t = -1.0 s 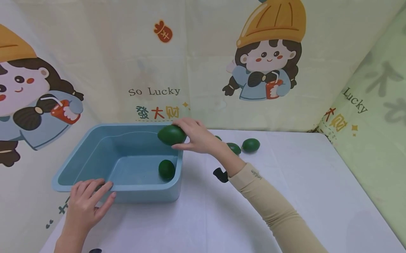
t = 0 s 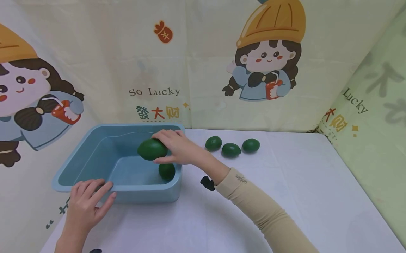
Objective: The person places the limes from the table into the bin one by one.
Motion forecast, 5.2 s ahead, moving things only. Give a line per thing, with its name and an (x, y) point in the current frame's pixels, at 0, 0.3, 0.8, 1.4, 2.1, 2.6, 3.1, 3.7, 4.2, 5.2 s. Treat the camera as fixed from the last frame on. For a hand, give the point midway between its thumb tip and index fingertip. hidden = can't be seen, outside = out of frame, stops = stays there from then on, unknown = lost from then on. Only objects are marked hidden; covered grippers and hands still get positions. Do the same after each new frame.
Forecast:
green lime: (152, 149) (149, 153) (146, 158) (145, 163) (113, 179) stops
right hand: (151, 151) (147, 155) (143, 160) (142, 165) (140, 166) (142, 164) (153, 159) (171, 148) (194, 138) (219, 136)

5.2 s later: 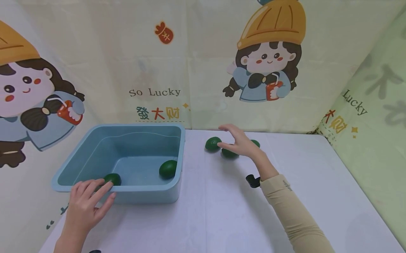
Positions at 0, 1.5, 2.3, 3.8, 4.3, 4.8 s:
right hand: (219, 137) (233, 148) (233, 149) stops

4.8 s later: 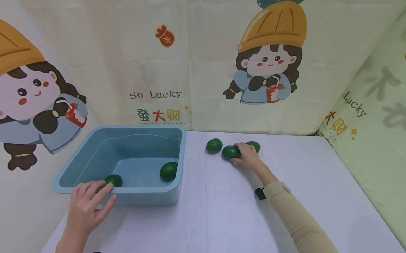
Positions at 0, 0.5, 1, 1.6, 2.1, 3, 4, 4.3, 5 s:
green lime: (231, 153) (231, 152) (230, 151) (228, 148) (225, 144) (216, 136) (203, 130) (197, 130) (188, 130)
right hand: (233, 154) (233, 153) (232, 153) (230, 150) (227, 146) (218, 137) (204, 132) (198, 131) (188, 130)

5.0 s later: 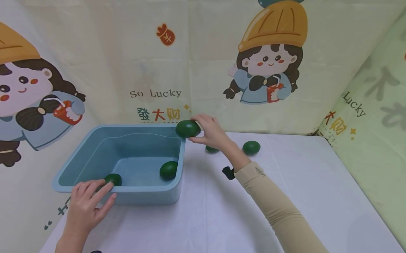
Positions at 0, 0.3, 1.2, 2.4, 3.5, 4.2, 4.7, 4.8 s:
green lime: (188, 129) (183, 130) (166, 136) (152, 143) (117, 167) stops
right hand: (188, 130) (183, 130) (166, 136) (151, 144) (147, 143) (153, 139) (167, 136) (171, 135)

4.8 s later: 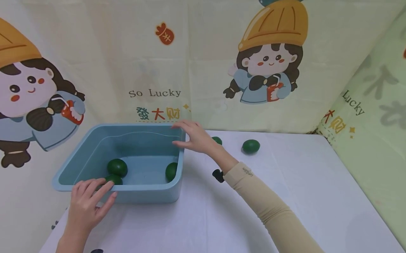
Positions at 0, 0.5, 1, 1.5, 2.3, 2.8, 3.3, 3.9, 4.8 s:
right hand: (171, 136) (186, 134) (199, 136) (213, 135) (231, 133) (240, 134) (246, 137) (252, 140) (256, 144)

